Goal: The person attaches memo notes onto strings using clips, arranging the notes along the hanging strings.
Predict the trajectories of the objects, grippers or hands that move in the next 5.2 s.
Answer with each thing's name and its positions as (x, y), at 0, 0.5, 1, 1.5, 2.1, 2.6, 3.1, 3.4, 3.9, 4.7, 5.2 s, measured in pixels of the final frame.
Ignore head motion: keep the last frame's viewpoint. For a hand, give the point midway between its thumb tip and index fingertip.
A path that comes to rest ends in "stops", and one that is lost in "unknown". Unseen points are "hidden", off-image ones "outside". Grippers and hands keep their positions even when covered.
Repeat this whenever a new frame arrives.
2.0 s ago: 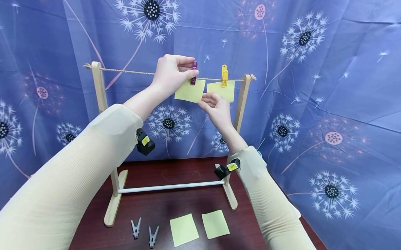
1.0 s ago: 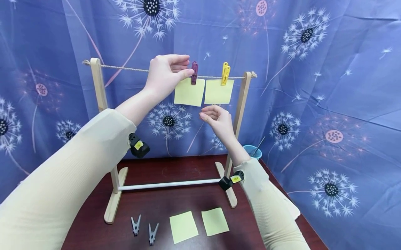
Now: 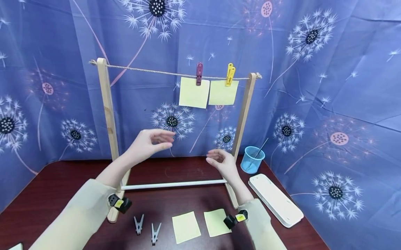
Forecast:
gray clothespin: (138, 225) (138, 225) (138, 225) (138, 225) (138, 225) (138, 225) (139, 225) (141, 225) (143, 224) (147, 216) (145, 201)
left hand: (175, 139) (164, 167) (154, 196) (147, 209) (144, 219) (143, 221) (143, 221) (143, 222) (143, 222) (146, 213) (146, 196)
right hand: (209, 155) (206, 176) (204, 192) (206, 200) (206, 207) (206, 213) (207, 215) (208, 214) (211, 207) (211, 205) (213, 208)

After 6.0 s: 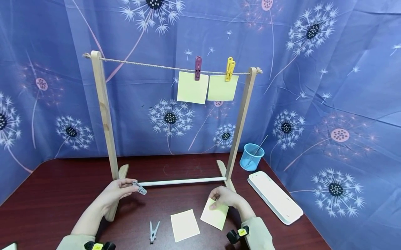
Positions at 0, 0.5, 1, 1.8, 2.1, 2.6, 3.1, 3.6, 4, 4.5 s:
gray clothespin: (140, 188) (140, 188) (138, 185) (141, 181) (141, 175) (139, 158) (142, 135) (151, 103) (156, 76) (160, 55)
yellow memo note: (215, 214) (214, 213) (215, 213) (213, 208) (208, 201) (195, 184) (175, 154) (168, 127) (163, 105) (160, 92)
left hand: (140, 184) (141, 184) (139, 181) (142, 176) (141, 170) (139, 153) (144, 130) (153, 96) (159, 69) (164, 47)
right hand: (212, 206) (212, 206) (212, 204) (210, 198) (206, 190) (195, 173) (179, 143) (175, 114) (172, 93) (171, 81)

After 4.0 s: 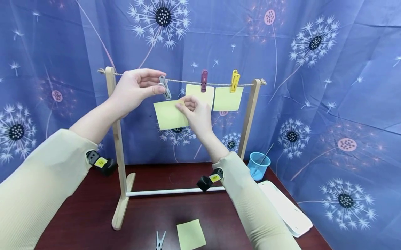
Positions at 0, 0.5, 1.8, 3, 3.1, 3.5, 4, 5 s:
gray clothespin: (165, 87) (169, 68) (169, 72) (170, 78) stops
yellow memo note: (171, 115) (168, 102) (170, 101) (169, 99) (169, 99) (168, 99) stops
left hand: (167, 81) (172, 61) (174, 61) (175, 68) (176, 68) (176, 68) (176, 68) (163, 74)
right hand: (179, 103) (178, 91) (179, 89) (179, 88) (179, 88) (180, 88) (180, 94) (180, 131)

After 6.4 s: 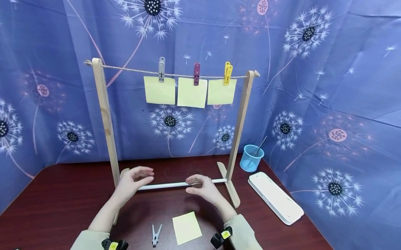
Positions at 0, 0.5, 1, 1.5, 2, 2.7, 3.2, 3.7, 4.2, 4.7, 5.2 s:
gray clothespin: (155, 235) (155, 235) (155, 235) (155, 235) (155, 235) (156, 235) (157, 233) (157, 233) (159, 231) (163, 214) (156, 198)
yellow memo note: (187, 228) (187, 228) (187, 228) (187, 228) (186, 227) (188, 226) (187, 216) (186, 210) (187, 211) (187, 208) (187, 208)
left hand: (156, 174) (159, 198) (160, 216) (161, 225) (161, 230) (161, 230) (161, 228) (159, 229) (160, 228) (163, 210) (158, 190)
right hand: (188, 185) (183, 199) (188, 207) (193, 212) (194, 215) (195, 213) (194, 205) (194, 203) stops

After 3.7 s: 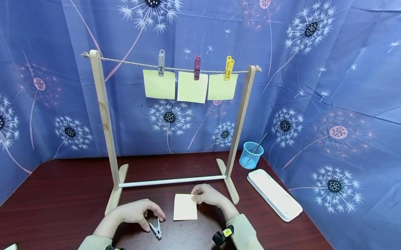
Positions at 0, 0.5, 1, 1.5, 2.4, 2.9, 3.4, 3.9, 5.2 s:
gray clothespin: (157, 229) (159, 228) (162, 211) (155, 194) (150, 191) (149, 186) (144, 176) (136, 158) (129, 80)
yellow memo note: (185, 207) (187, 208) (187, 205) (186, 204) (187, 205) (184, 204) (178, 198) (165, 179) (133, 109)
left hand: (159, 226) (159, 224) (162, 207) (157, 187) (153, 184) (152, 180) (147, 169) (140, 152) (133, 76)
right hand: (193, 199) (193, 199) (194, 197) (194, 197) (194, 196) (192, 196) (185, 189) (173, 170) (144, 99)

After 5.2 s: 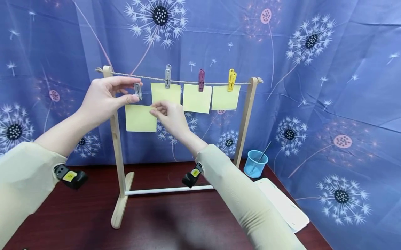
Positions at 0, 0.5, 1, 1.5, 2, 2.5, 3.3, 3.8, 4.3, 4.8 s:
gray clothespin: (138, 92) (133, 65) (125, 56) (129, 60) (130, 65) (133, 67) (134, 74) stops
yellow memo note: (141, 118) (129, 101) (131, 97) (132, 97) (133, 95) stops
left hand: (141, 88) (135, 60) (130, 48) (135, 49) (137, 51) (140, 53) (141, 61) stops
right hand: (151, 109) (141, 91) (142, 87) (144, 87) (145, 86) (145, 86) (145, 86) (144, 84) (144, 84) (148, 91)

